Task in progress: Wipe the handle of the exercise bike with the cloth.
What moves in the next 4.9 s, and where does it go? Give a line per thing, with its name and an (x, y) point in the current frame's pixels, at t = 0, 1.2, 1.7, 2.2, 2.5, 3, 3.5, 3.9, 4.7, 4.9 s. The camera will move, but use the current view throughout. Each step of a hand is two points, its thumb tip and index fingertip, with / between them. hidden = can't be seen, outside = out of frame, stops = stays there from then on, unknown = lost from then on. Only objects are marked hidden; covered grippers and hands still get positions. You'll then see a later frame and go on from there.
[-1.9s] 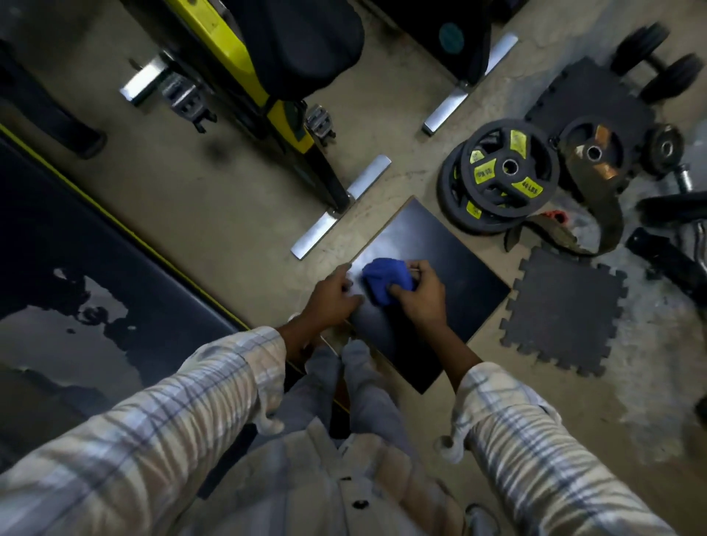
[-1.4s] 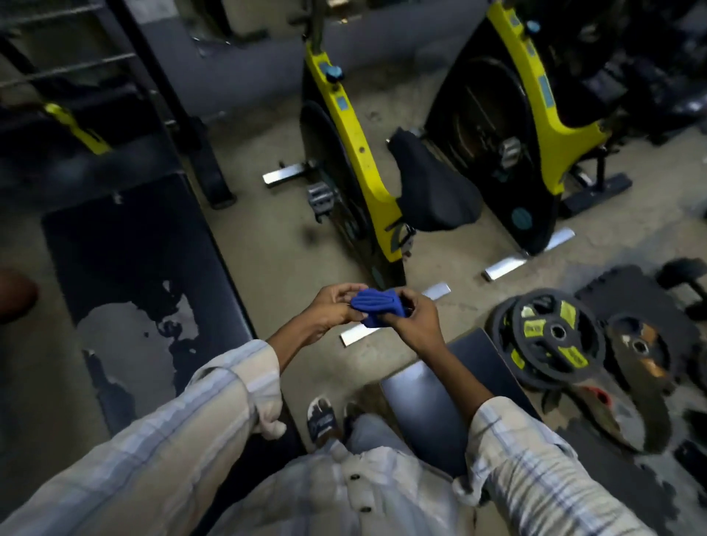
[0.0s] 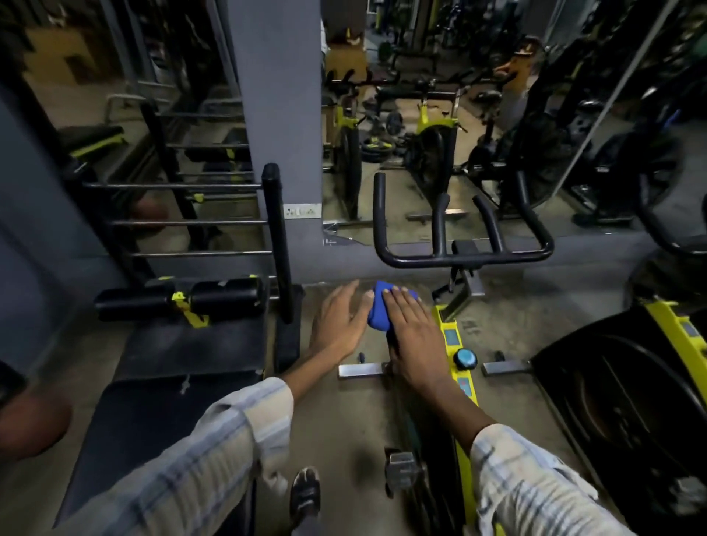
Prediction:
blue cloth: (387, 305) (390, 239) (382, 227) (381, 231) (377, 225) (389, 222) (387, 216) (379, 210) (381, 193) (381, 187)
left hand: (367, 294)/(357, 284) (387, 208)/(388, 188) (387, 197)/(394, 173) (386, 196)/(394, 174) (385, 188)/(393, 178) (386, 227)/(395, 213) (395, 226)/(389, 205) (387, 230)/(379, 197) (388, 219)/(379, 178) (387, 214)/(380, 173)
right hand: (396, 337)/(390, 298) (386, 259)/(391, 231) (375, 244)/(380, 217) (373, 250)/(379, 222) (366, 242)/(373, 216) (391, 246)/(388, 225) (417, 239)/(416, 231) (415, 240)/(415, 224) (415, 233)/(421, 213) (418, 233)/(426, 211)

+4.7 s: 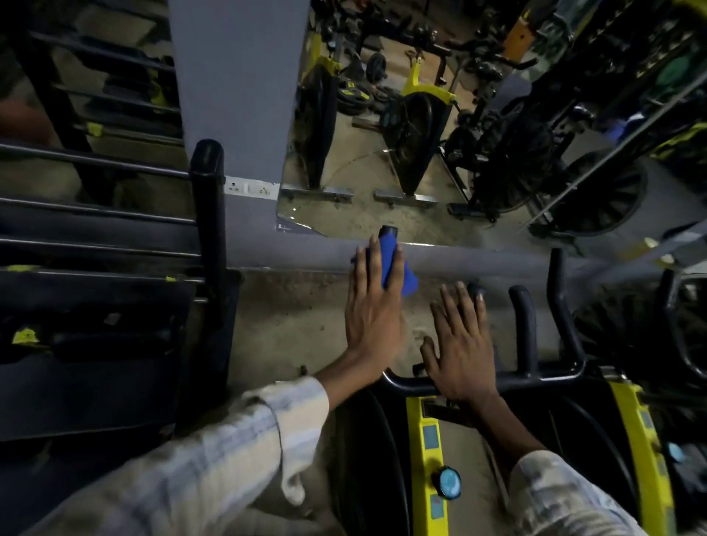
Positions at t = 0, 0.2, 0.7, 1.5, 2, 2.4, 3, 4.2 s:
blue cloth: (390, 267) (391, 256) (384, 276) (397, 225) (407, 241) (400, 289) (398, 353) (445, 363)
left hand: (391, 305)/(392, 246) (392, 298)/(395, 239) (389, 316)/(388, 257) (394, 258)/(396, 209) (395, 276)/(398, 249) (405, 322)/(396, 298) (413, 385)/(401, 353) (460, 382)/(447, 338)
right hand: (428, 338)/(439, 302) (431, 339)/(447, 300) (448, 341)/(459, 291) (438, 338)/(453, 299) (439, 341)/(451, 300) (438, 339)/(447, 307) (438, 338)/(446, 305) (488, 368)/(494, 343)

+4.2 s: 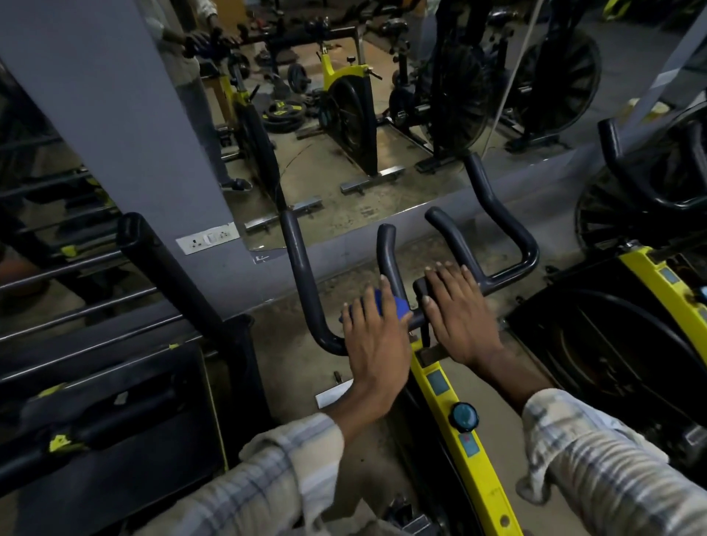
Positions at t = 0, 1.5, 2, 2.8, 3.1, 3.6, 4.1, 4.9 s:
blue cloth: (384, 307) (378, 269) (375, 263) (372, 231) (371, 220) (395, 219) (390, 236) (393, 238)
left hand: (404, 318)/(377, 284) (394, 298)/(397, 256) (387, 285)/(388, 239) (380, 256)/(395, 230) (396, 244)/(410, 226) (397, 245)/(418, 236) (409, 261)/(407, 216) (417, 252)/(387, 240)

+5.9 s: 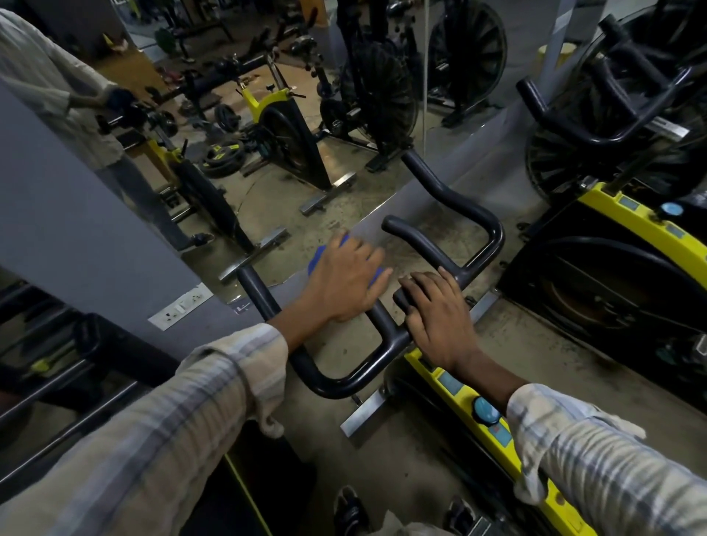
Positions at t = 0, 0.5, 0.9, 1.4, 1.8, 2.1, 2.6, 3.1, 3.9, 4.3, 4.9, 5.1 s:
blue cloth: (342, 262) (366, 289) (371, 328) (354, 366) (340, 369) (332, 369) (331, 373) (302, 327) (281, 307) (329, 372) (361, 362) (360, 356)
left hand: (389, 267)/(371, 263) (388, 304)/(376, 300) (412, 347)/(401, 327) (383, 389)/(390, 345) (368, 384)/(361, 344) (361, 388)/(353, 350) (366, 397)/(354, 361) (328, 340)/(304, 332) (321, 334)/(300, 321) (378, 367)/(356, 369) (402, 366)/(377, 349) (374, 357)/(354, 358)
right hand: (413, 308)/(405, 282) (414, 306)/(406, 280) (414, 303)/(406, 279) (412, 306)/(407, 280) (405, 309)/(402, 282) (399, 308)/(397, 285) (398, 307)/(394, 289) (398, 307)/(394, 289) (398, 308)/(393, 293) (400, 309)/(396, 294) stops

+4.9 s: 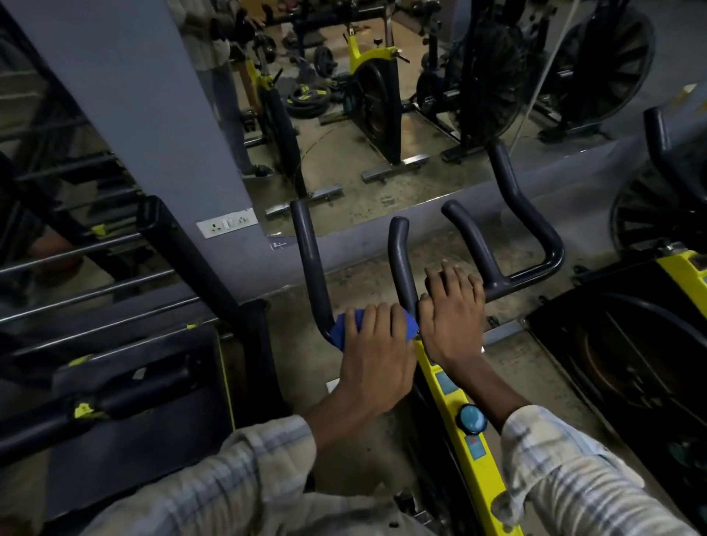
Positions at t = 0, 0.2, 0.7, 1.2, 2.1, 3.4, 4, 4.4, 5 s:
blue cloth: (373, 326) (375, 320) (373, 328) (397, 307) (391, 240) (393, 221) (402, 262) (397, 279) (374, 251)
left hand: (410, 343)/(393, 320) (387, 325)/(369, 320) (402, 352)/(388, 314) (417, 321)/(419, 287) (422, 263)/(423, 235) (434, 250)/(427, 235) (424, 311)/(424, 294) (439, 303)/(432, 284) (379, 245)/(373, 244)
right hand: (431, 296)/(433, 276) (430, 296)/(433, 275) (430, 298)/(433, 276) (439, 302)/(437, 274) (443, 310)/(442, 278) (423, 310)/(433, 280) (440, 321)/(440, 289) (444, 326)/(439, 293) (447, 313)/(437, 279)

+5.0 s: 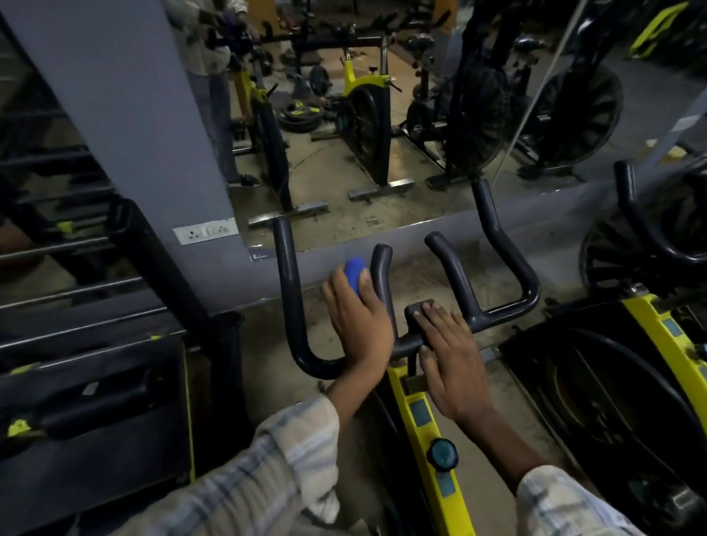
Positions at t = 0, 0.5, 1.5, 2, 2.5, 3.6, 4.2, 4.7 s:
blue cloth: (355, 279) (374, 274) (364, 268) (380, 261) (363, 267) (310, 327) (315, 293) (312, 222)
left hand: (360, 273)/(354, 271) (408, 293)/(360, 261) (366, 249)/(373, 270) (394, 264)/(374, 243) (397, 291)/(398, 291) (336, 376)/(328, 348) (335, 309)/(308, 288) (298, 230)/(314, 222)
right hand: (425, 346)/(416, 309) (421, 348)/(417, 312) (408, 337)/(409, 306) (407, 343)/(413, 313) (410, 337)/(413, 310) (356, 328)/(349, 312) (342, 327)/(339, 313) (301, 312)/(304, 303)

